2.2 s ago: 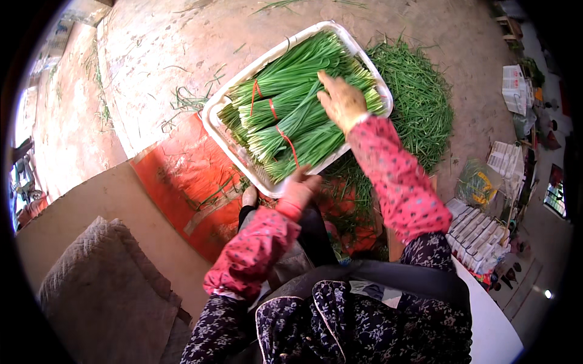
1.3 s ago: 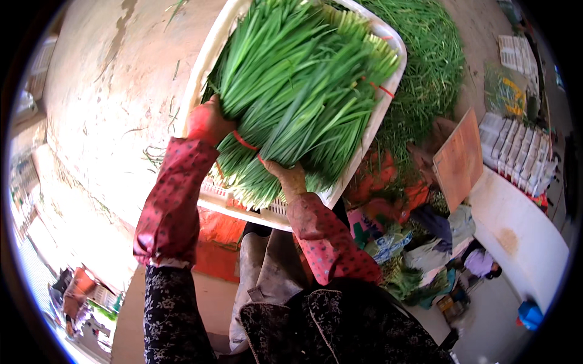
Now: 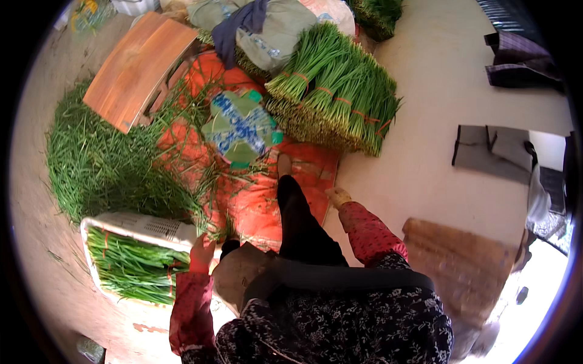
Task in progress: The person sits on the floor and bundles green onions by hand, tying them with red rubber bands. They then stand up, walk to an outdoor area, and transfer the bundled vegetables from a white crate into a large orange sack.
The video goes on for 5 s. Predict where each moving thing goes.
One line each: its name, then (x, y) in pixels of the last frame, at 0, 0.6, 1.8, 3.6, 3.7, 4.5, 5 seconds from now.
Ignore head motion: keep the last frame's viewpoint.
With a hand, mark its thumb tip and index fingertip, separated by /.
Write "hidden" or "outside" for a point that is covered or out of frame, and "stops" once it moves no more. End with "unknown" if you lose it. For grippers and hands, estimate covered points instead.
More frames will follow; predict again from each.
tied green onion bundles: (314, 68) (323, 75) (275, 135) (126, 284) stops
left hand: (213, 242)/(205, 234) (300, 86)/(282, 66) (276, 170)/(253, 162) (203, 271)/(191, 263) (204, 266)/(193, 258) (352, 123)/(340, 109) (354, 121)/(339, 113)
right hand: (324, 188)/(326, 191) (331, 103)/(346, 113) (319, 162)/(317, 158) (269, 228)/(268, 218) (274, 224)/(274, 214) (380, 135)/(388, 140) (379, 126)/(377, 131)

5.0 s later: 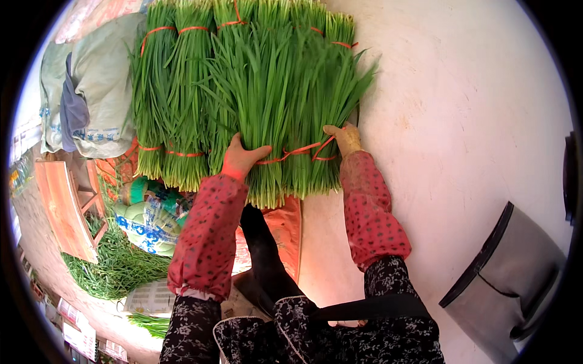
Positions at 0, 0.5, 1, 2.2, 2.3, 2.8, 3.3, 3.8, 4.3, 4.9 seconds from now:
tied green onion bundles: (291, 123) (285, 117) (212, 215) (175, 362) (176, 362) (165, 337) (164, 328) (167, 325) (161, 331) (157, 325)
left hand: (267, 146)/(246, 133) (270, 143)/(258, 132) (272, 230)/(258, 199) (168, 348)/(162, 336) (164, 346)/(158, 334) (157, 333)/(157, 331) (170, 329)/(175, 332) (166, 326)/(170, 328) (162, 327)/(163, 332) (155, 323)/(160, 325)
right hand: (326, 124)/(329, 125) (321, 130)/(331, 122) (317, 187)/(315, 160) (165, 358)/(166, 350) (168, 358)/(171, 352) (171, 326)/(176, 329) (167, 324)/(172, 331) (166, 322)/(170, 326) (136, 323)/(136, 318) (149, 325)/(145, 316)

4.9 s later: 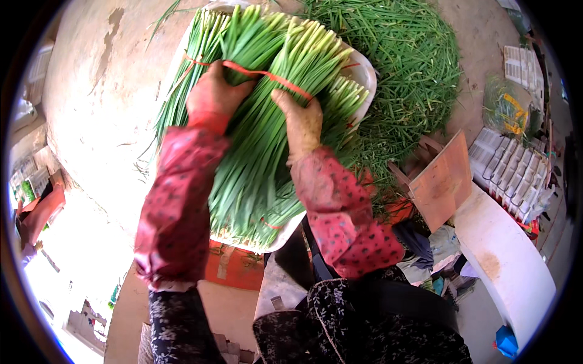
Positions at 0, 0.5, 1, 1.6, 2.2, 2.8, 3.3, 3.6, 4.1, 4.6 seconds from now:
white plastic crate: (264, 127) (264, 127) (264, 127) (264, 127) (264, 127) (264, 127) (264, 127) (264, 127) (247, 125) (244, 130)
tied green onion bundles: (255, 109) (268, 101) (243, 118) stops
left hand: (251, 84)/(225, 72) (254, 102)/(225, 69) (241, 273)/(229, 262) (215, 257)/(200, 245) (196, 155)/(183, 135) (193, 241)/(194, 240) (165, 284)/(165, 262) (265, 251)/(289, 243) (309, 154)/(326, 140) (319, 138)/(325, 118)
right hand: (277, 92)/(293, 88) (290, 87)/(309, 80) (330, 194)/(330, 194) (293, 147)/(304, 131) (325, 209)/(338, 194) (253, 270)/(250, 259) (257, 308)/(257, 304) (236, 303)/(235, 299) (191, 295)/(185, 290) (188, 271)/(187, 273)

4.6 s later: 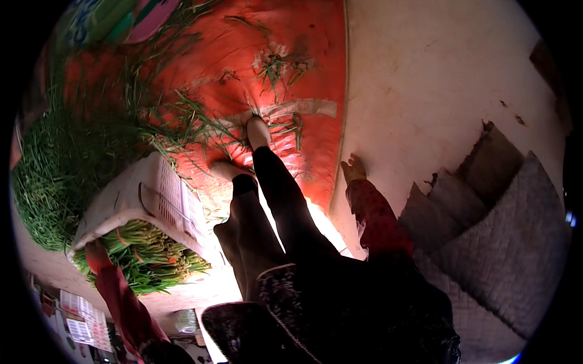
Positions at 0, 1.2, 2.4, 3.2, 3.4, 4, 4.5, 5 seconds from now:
white plastic crate: (146, 218) (130, 223) (130, 223) (134, 213) (131, 207) (138, 210) (131, 221) (131, 221)
orange mat with white underside: (246, 91) (231, 97) (268, 195) stops
metal hook with yellow handle: hidden hidden (307, 233) (282, 263) (260, 263) (254, 268) (253, 267) (260, 278)
left hand: (95, 237)/(91, 239) (263, 135)/(258, 143) (225, 296)/(225, 290) (220, 242)/(208, 242) (205, 237)/(196, 238) (206, 247)/(195, 246) (241, 267)/(234, 263) (282, 301)/(288, 294)
right hand: (340, 161)/(351, 154) (289, 138)/(298, 138) (309, 251)/(311, 250) (291, 288)/(292, 284) (271, 284)/(272, 280) (271, 285)/(273, 284) (272, 285)/(271, 283) (279, 297)/(278, 293)

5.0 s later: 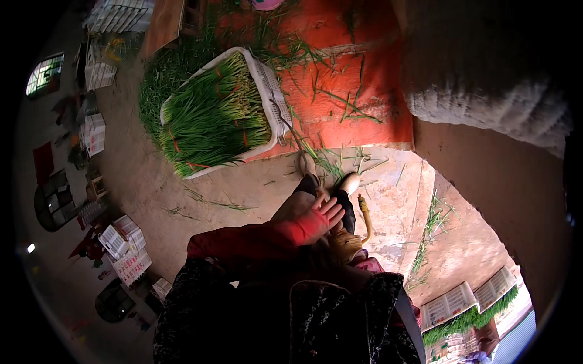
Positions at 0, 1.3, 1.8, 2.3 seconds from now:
white plastic crate: (228, 111) hidden hidden (255, 141)
metal hook with yellow handle: (317, 180) hidden hidden (307, 271)
left hand: (329, 223)/(342, 210) (360, 271)/(368, 259) (430, 286)/(429, 279) (310, 298)/(301, 291)
right hand: (331, 232)/(333, 226) (341, 299)/(338, 299) (394, 300)/(389, 295) (437, 297)/(433, 295)

